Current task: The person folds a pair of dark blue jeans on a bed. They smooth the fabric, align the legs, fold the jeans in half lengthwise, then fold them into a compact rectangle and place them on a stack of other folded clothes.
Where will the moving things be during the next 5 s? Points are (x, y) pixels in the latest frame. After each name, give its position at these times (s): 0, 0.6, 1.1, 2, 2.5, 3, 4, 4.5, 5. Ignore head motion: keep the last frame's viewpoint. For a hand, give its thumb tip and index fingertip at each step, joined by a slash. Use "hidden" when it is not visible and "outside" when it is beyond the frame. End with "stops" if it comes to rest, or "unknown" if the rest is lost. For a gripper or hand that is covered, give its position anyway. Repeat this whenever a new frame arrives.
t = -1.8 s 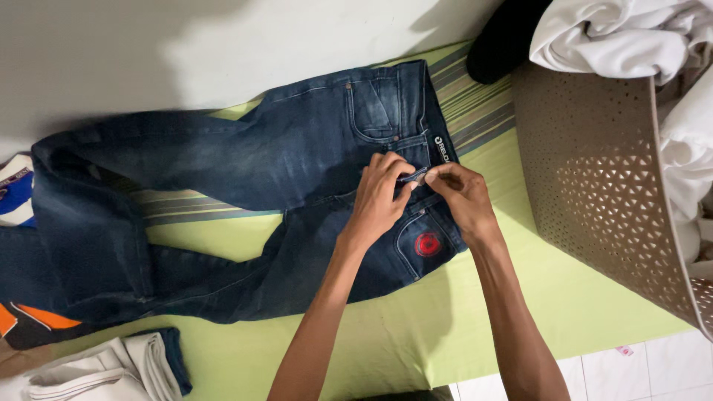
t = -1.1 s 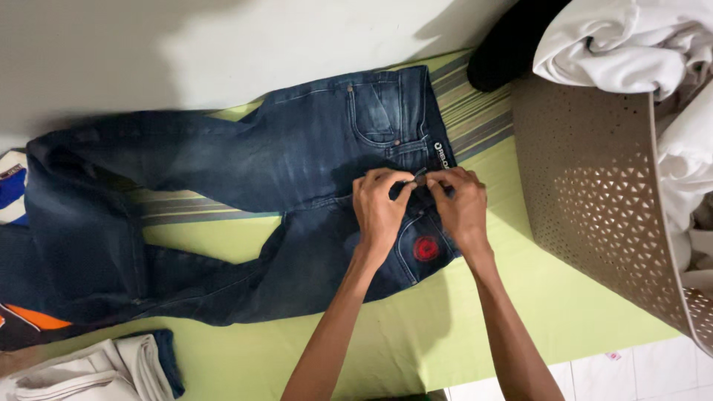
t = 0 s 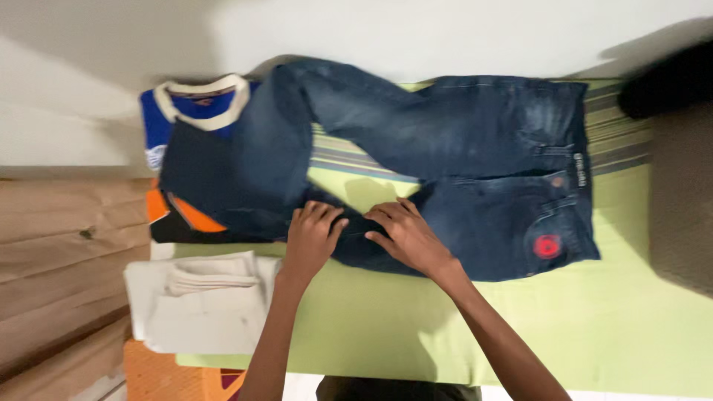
dark blue jeans: (418, 162) (391, 173) (353, 209) (381, 227) (399, 220) (395, 214) (429, 182) (421, 173) (426, 163)
left hand: (346, 223)/(341, 212) (268, 218)/(270, 206) (200, 247)/(194, 239) (261, 240)/(259, 232) (339, 243)/(330, 233) (365, 229)/(364, 211) (429, 231)/(428, 205) (357, 187)/(354, 164) (277, 183)/(278, 160)
right hand: (368, 238)/(368, 215) (402, 211)/(405, 202) (257, 245)/(257, 223) (296, 232)/(295, 221) (402, 213)/(400, 202) (471, 201)/(481, 187) (576, 263)/(609, 261) (438, 195)/(442, 177) (460, 181)/(462, 176)

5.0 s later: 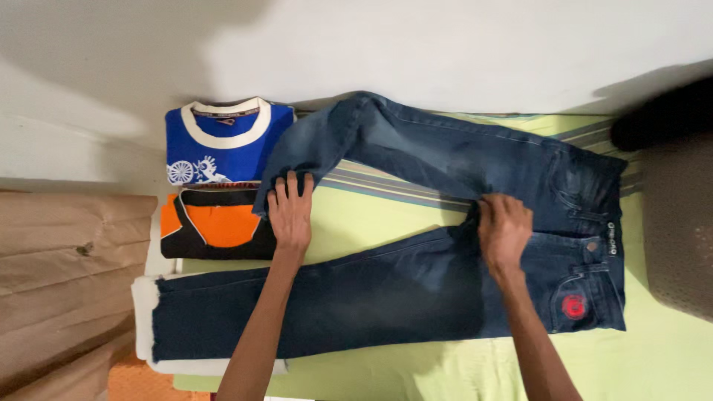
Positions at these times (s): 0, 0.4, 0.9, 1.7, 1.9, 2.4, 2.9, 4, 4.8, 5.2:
dark blue jeans: (451, 184) (449, 173) (413, 177) (396, 160) (382, 176) (404, 185) (439, 207) (458, 247) (469, 208) (438, 196)
left hand: (301, 198)/(304, 176) (273, 186)/(275, 170) (236, 184)/(234, 171) (201, 166)/(202, 151) (178, 159)/(181, 147) (265, 202)/(267, 180) (386, 218)/(393, 196) (486, 349)/(486, 290) (372, 269)/(382, 254) (349, 179)/(358, 163)
right hand: (483, 202)/(485, 197) (431, 196)/(426, 179) (403, 206)/(396, 185) (375, 174)/(372, 167) (360, 193)/(356, 182) (423, 195)/(432, 183) (480, 227)/(483, 213) (562, 333)/(588, 286) (627, 279)/(631, 273) (641, 203)/(648, 195)

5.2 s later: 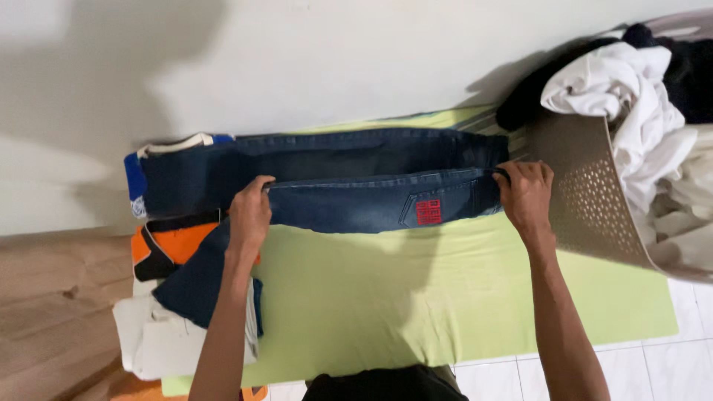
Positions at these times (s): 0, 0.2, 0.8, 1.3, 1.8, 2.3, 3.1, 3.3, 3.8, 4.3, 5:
dark blue jeans: (340, 195) (337, 178) (335, 176) (314, 181) (287, 181) (279, 176) (315, 183) (319, 181) (320, 182) (335, 188) (333, 208)
left hand: (264, 192)/(270, 179) (260, 168)/(266, 157) (275, 172)/(272, 143) (231, 195)/(217, 170) (139, 192)/(140, 184) (154, 175)/(136, 162) (291, 209)/(294, 185) (296, 213)/(308, 191) (296, 206)/(304, 190) (290, 207)/(303, 188) (319, 241)/(310, 202)
right hand: (497, 175)/(500, 168) (490, 152)/(493, 144) (390, 167)/(402, 143) (260, 171)/(257, 163) (243, 164)/(242, 153) (217, 167)/(217, 149) (438, 176)/(456, 163) (473, 186)/(508, 176) (463, 194)/(502, 184) (491, 193)/(505, 197) (446, 192)/(457, 164)

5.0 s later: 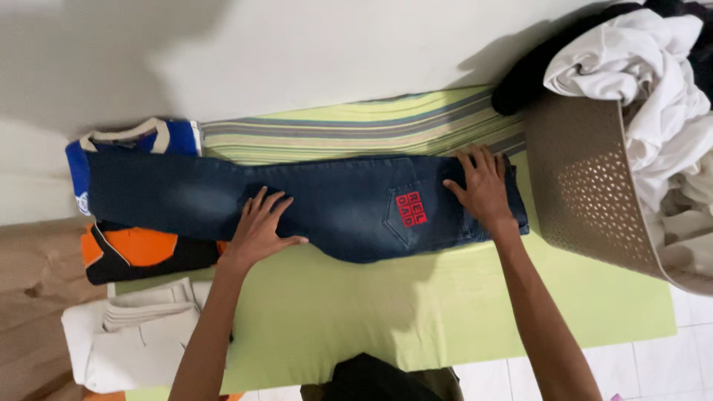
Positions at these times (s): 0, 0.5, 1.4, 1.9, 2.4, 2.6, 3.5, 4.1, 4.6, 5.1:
dark blue jeans: (317, 206) (319, 208) (327, 175) (327, 200) (330, 201) (333, 205) (325, 204) (322, 199) (318, 197) (325, 201)
left hand: (303, 244)/(291, 198) (271, 186)/(269, 168) (251, 223)/(255, 214) (279, 259)/(275, 243) (347, 169)/(349, 153) (356, 164)/(352, 157) (342, 141)/(341, 142) (373, 131)/(363, 126) (374, 146)/(368, 124) (401, 184)/(395, 147)
right hand: (447, 183)/(460, 151) (458, 178)/(463, 153) (487, 198)/(480, 187) (477, 232)/(476, 219) (406, 172)/(407, 152) (381, 160)/(381, 136) (374, 132)/(378, 124) (400, 110)/(402, 111) (379, 134)/(393, 120) (457, 176)/(476, 145)

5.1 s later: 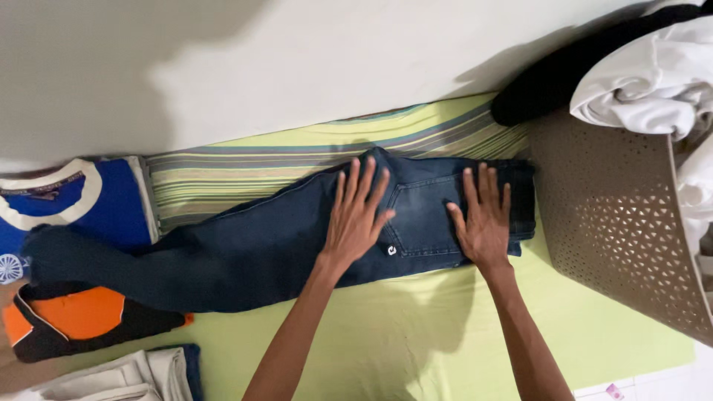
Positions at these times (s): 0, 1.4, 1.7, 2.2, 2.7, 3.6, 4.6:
dark blue jeans: (306, 234) (298, 232) (296, 236) (286, 237) (289, 246) (251, 264) (215, 273)
left hand: (393, 212)/(386, 172) (258, 193)/(256, 196) (261, 200)/(256, 196) (227, 215)/(206, 215) (139, 238)/(124, 224) (11, 335)/(14, 323) (16, 323)/outside
right hand: (453, 200)/(472, 167) (337, 177)/(338, 153) (339, 196)/(353, 162) (311, 199)/(336, 163) (182, 260)/(185, 234) (155, 243)/(171, 228) (105, 254)/(109, 234)

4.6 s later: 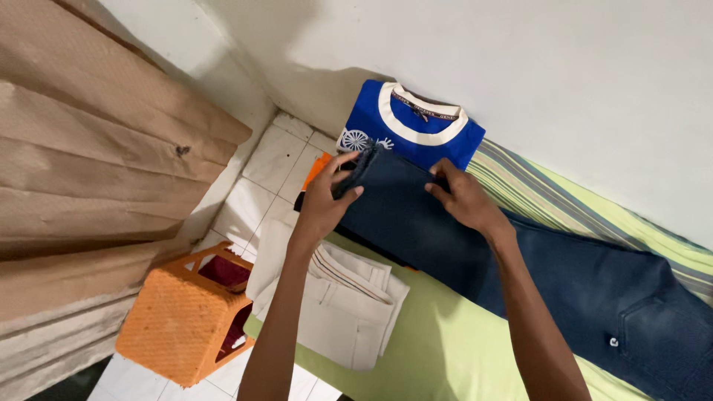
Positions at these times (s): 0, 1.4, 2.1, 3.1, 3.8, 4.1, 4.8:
dark blue jeans: (529, 267) (521, 270) (525, 269) (564, 286) (627, 322) stops
left hand: (361, 193)/(354, 158) (478, 225)/(492, 199) (415, 191)/(411, 163) (449, 200)/(440, 174) (631, 329)/(649, 311) (621, 322)/(638, 298) (563, 265)/(553, 231)
right hand: (427, 188)/(434, 175) (576, 265)/(615, 247) (554, 258)/(578, 239) (473, 197)/(465, 192) (674, 334)/(670, 344) outside (675, 341)/(712, 334)

